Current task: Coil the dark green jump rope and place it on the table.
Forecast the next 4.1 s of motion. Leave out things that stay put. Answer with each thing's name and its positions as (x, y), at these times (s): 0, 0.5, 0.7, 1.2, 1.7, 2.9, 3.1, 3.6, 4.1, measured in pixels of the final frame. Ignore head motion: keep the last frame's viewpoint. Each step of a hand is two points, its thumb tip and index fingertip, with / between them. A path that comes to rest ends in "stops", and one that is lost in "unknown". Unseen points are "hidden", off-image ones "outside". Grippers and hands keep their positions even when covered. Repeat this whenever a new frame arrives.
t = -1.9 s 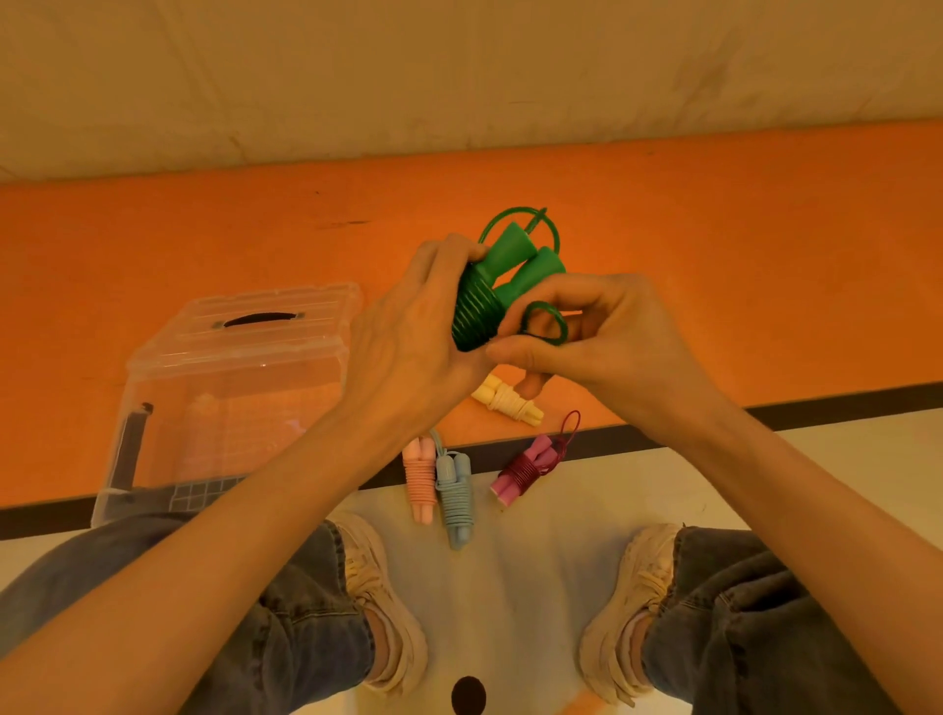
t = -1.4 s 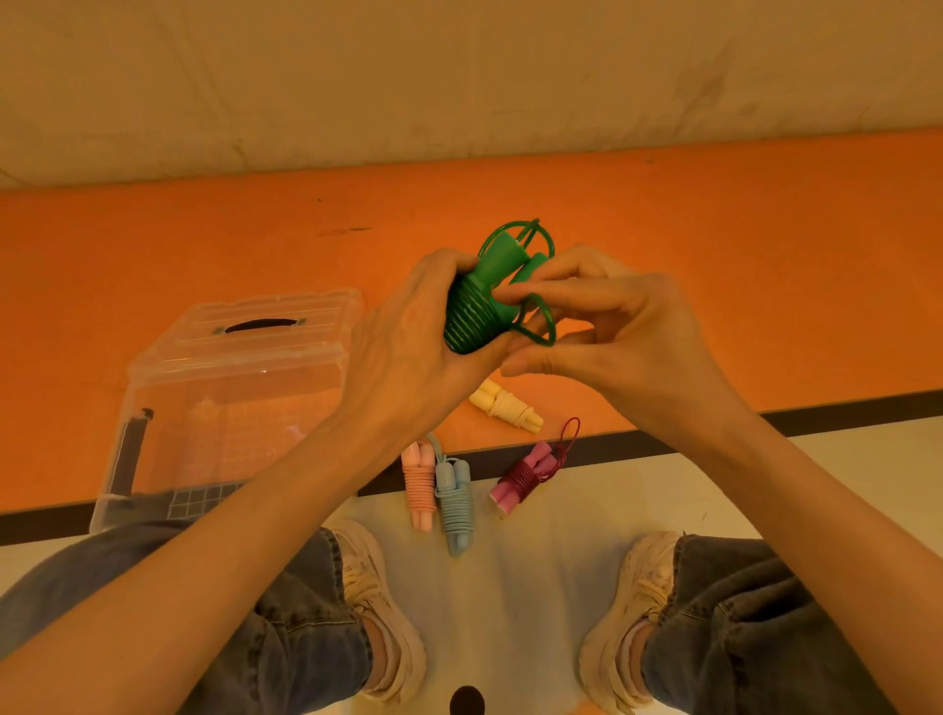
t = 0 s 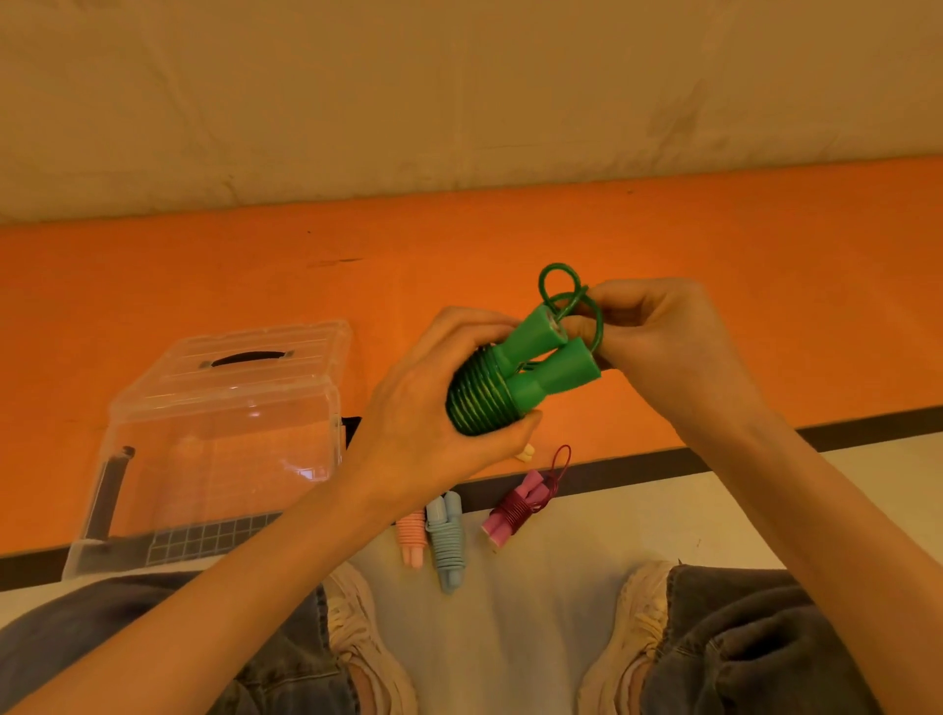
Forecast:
dark green jump rope: (494, 386) (512, 403) (513, 395) (507, 395) (514, 398) (548, 384) (541, 389) (521, 377) (534, 378)
left hand: (538, 413)/(524, 336) (551, 438)/(542, 356) (554, 427)/(542, 352) (552, 432)/(543, 357) (570, 434)/(544, 341) (553, 350)/(570, 312) (550, 352)/(571, 336) (522, 338)/(544, 303) (533, 334)/(561, 313)
right hand: (549, 326)/(542, 317) (572, 324)/(554, 328) (574, 296)/(561, 312) (655, 257)/(640, 264) (606, 346)/(570, 286) (657, 213)/(630, 240) (649, 215)/(625, 239) (602, 251)/(583, 258) (635, 234)/(612, 255)

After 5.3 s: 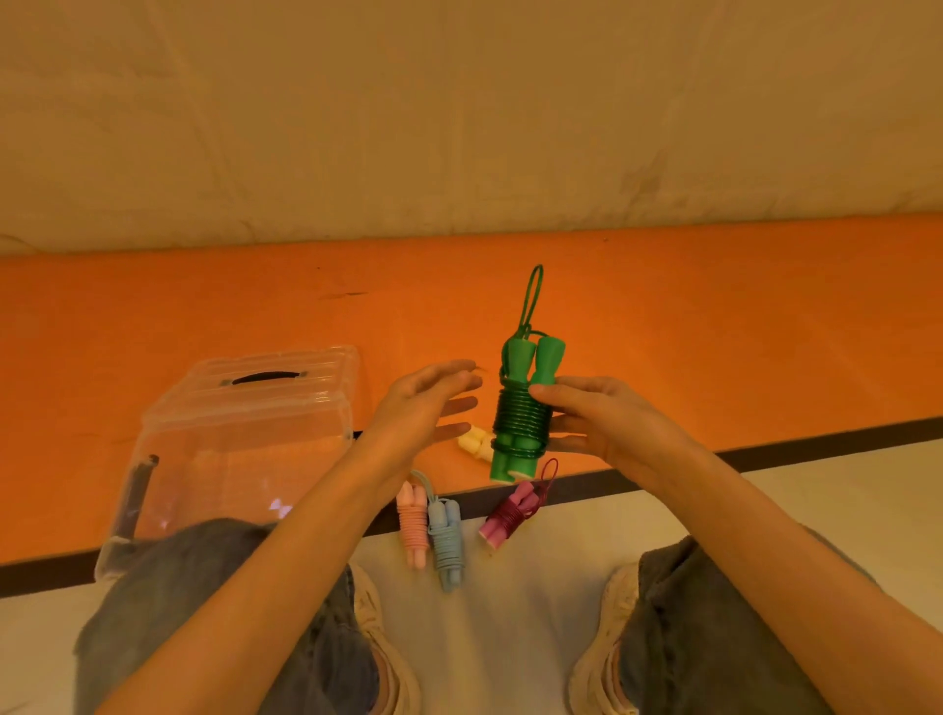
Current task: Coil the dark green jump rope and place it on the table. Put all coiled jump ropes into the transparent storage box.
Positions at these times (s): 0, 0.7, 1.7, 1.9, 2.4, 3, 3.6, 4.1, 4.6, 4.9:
dark green jump rope: (523, 408) (548, 401) (544, 506) (542, 514) (547, 522) (550, 531) (519, 474) (459, 442) (380, 438) (364, 433)
magenta jump rope: (510, 515) (510, 515) (510, 515) (510, 515) (519, 501) (518, 525) (482, 475) (421, 460) (348, 462) (313, 469)
left hand: (467, 374)/(480, 364) (460, 374)/(472, 368) (495, 473)/(500, 476) (500, 485)/(503, 487) (516, 505)/(506, 490) (527, 508)/(520, 507) (495, 453)/(488, 442) (422, 415)/(420, 408) (339, 426)/(339, 420) (298, 442)/(292, 437)
right hand: (528, 394)/(516, 391) (554, 392)/(545, 384) (547, 499)/(544, 492) (544, 506)/(542, 501) (549, 514)/(547, 509) (552, 525)/(551, 523) (524, 470)/(514, 460) (455, 435)/(448, 426) (375, 433)/(367, 424) (361, 428)/(356, 422)

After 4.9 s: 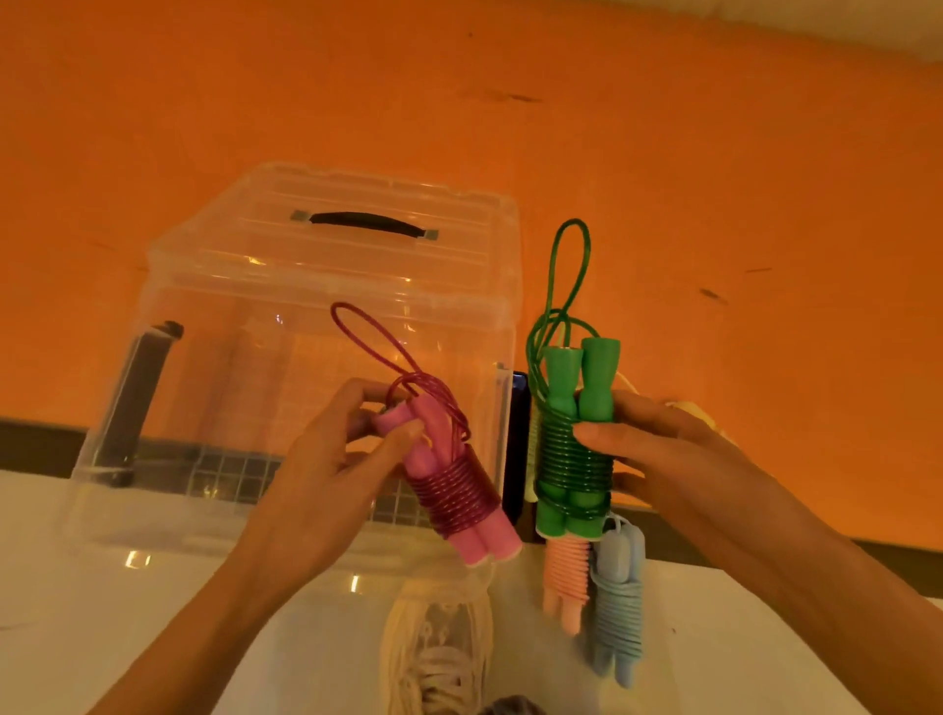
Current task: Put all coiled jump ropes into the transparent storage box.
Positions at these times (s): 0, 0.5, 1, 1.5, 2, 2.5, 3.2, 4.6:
dark green jump rope: (575, 442) (553, 423) (542, 427) (433, 400) (404, 422) (408, 453) (403, 462) (413, 460)
magenta jump rope: (449, 484) (387, 478) (402, 501) (401, 518) stops
light pink jump rope: (566, 572) (566, 572) (566, 572) (566, 572) (566, 572) (566, 572) (566, 572) (570, 540)
left hand: (432, 424)/(418, 402) (351, 451)/(326, 437) (368, 471)/(345, 475) (361, 489)/(318, 499) (369, 502)/(332, 466) (354, 492)/(354, 458) (356, 466)/(361, 424) (612, 549)/(592, 478)
right hand: (579, 439)/(551, 401) (560, 427)/(533, 393) (549, 433)/(520, 401) (417, 411)/(420, 356) (384, 444)/(390, 396) (389, 461)/(388, 432) (401, 449)/(404, 439) (590, 581)/(642, 547)

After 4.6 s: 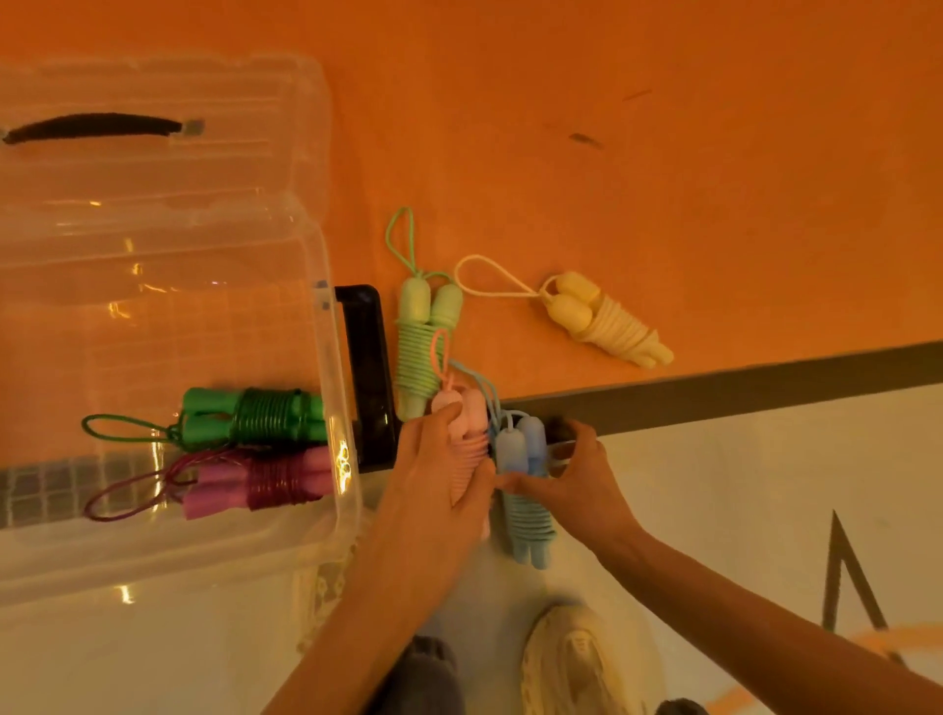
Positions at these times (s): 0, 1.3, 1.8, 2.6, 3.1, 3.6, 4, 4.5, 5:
light pink jump rope: (467, 450) (481, 463) (502, 414) (157, 426) (139, 476) (103, 476) (111, 483) (113, 456) (57, 460)
light blue jump rope: (525, 486) (533, 483) (420, 440) (56, 299) (175, 321) (217, 350) (218, 352) (243, 344) (243, 344)
left hand: (490, 455)/(462, 385) (483, 418)/(446, 388) (488, 359)/(468, 319) (44, 413)/(25, 391) (22, 463)/(15, 458) outside outside outside outside
right hand: (488, 486)/(548, 433) (528, 479)/(516, 432) unknown

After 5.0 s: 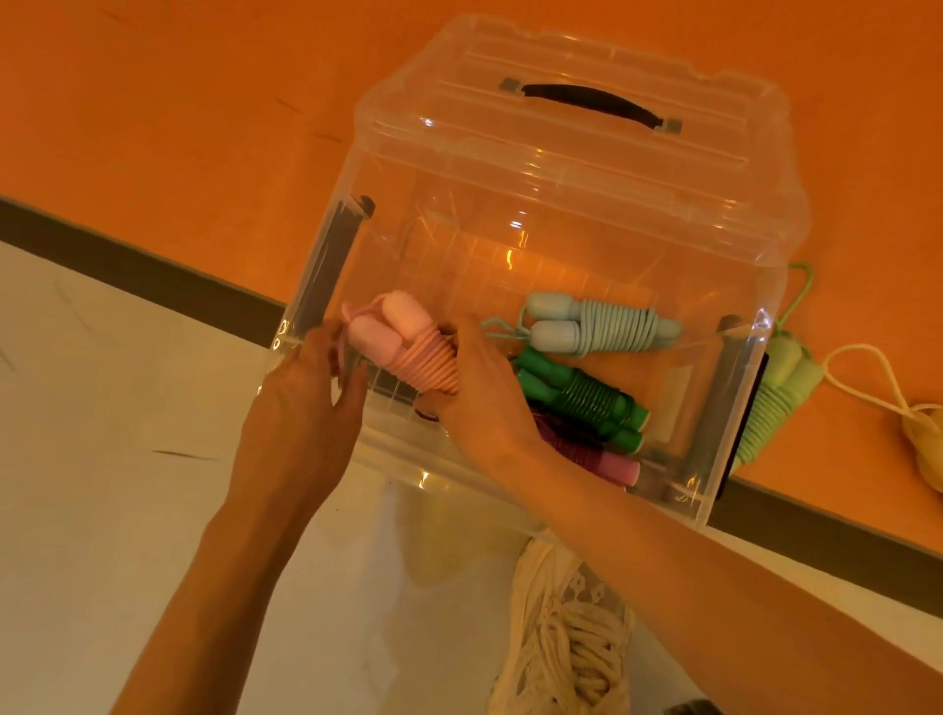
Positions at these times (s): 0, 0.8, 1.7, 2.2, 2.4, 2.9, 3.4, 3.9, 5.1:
light pink jump rope: (417, 351) (412, 393) (376, 386) stops
light green jump rope: (775, 395) (775, 395) (775, 395) (775, 395) (775, 395) (811, 389) (810, 389) (917, 440) (513, 387)
yellow jump rope: (927, 447) (927, 447) (927, 447) (927, 447) (927, 447) outside outside outside (661, 292)
left hand: (370, 362)/(355, 324) (387, 397)/(384, 377) (603, 354)/(576, 310) (900, 400)/(884, 326) (928, 438)/(904, 362) (838, 426)/(794, 336) (790, 403)/(806, 315) outside (512, 345)/(431, 278)
right hand: (420, 398)/(436, 335) (434, 414)/(423, 362) (663, 437)/(638, 377) (843, 458)/(844, 399) (893, 465)/(910, 406) (936, 496)/outside outside outside (631, 353)/(650, 245)

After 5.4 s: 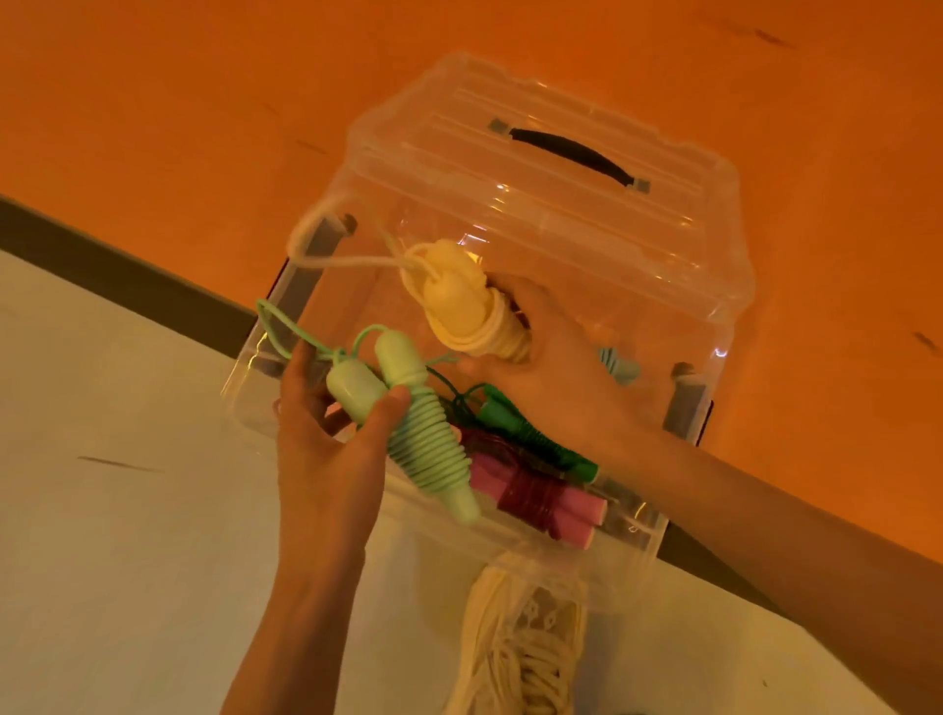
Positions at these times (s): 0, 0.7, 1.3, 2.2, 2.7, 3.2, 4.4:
light green jump rope: (414, 425) (401, 432) (430, 399) (445, 290) (436, 286) stops
yellow jump rope: (471, 307) (412, 324) (433, 357) stops
left hand: (412, 384)/(321, 319) (391, 396)/(289, 336) (424, 366)/(323, 305) (407, 279)/(373, 249) (417, 299)/(375, 265) (468, 209)/(445, 212) (409, 107)/(382, 76)
right hand: (456, 365)/(473, 281) (416, 360)/(423, 291) (467, 316)/(453, 305) (469, 328)/(463, 263) (469, 319)/(460, 257) (477, 296)/(469, 279) (713, 212)/(747, 205)

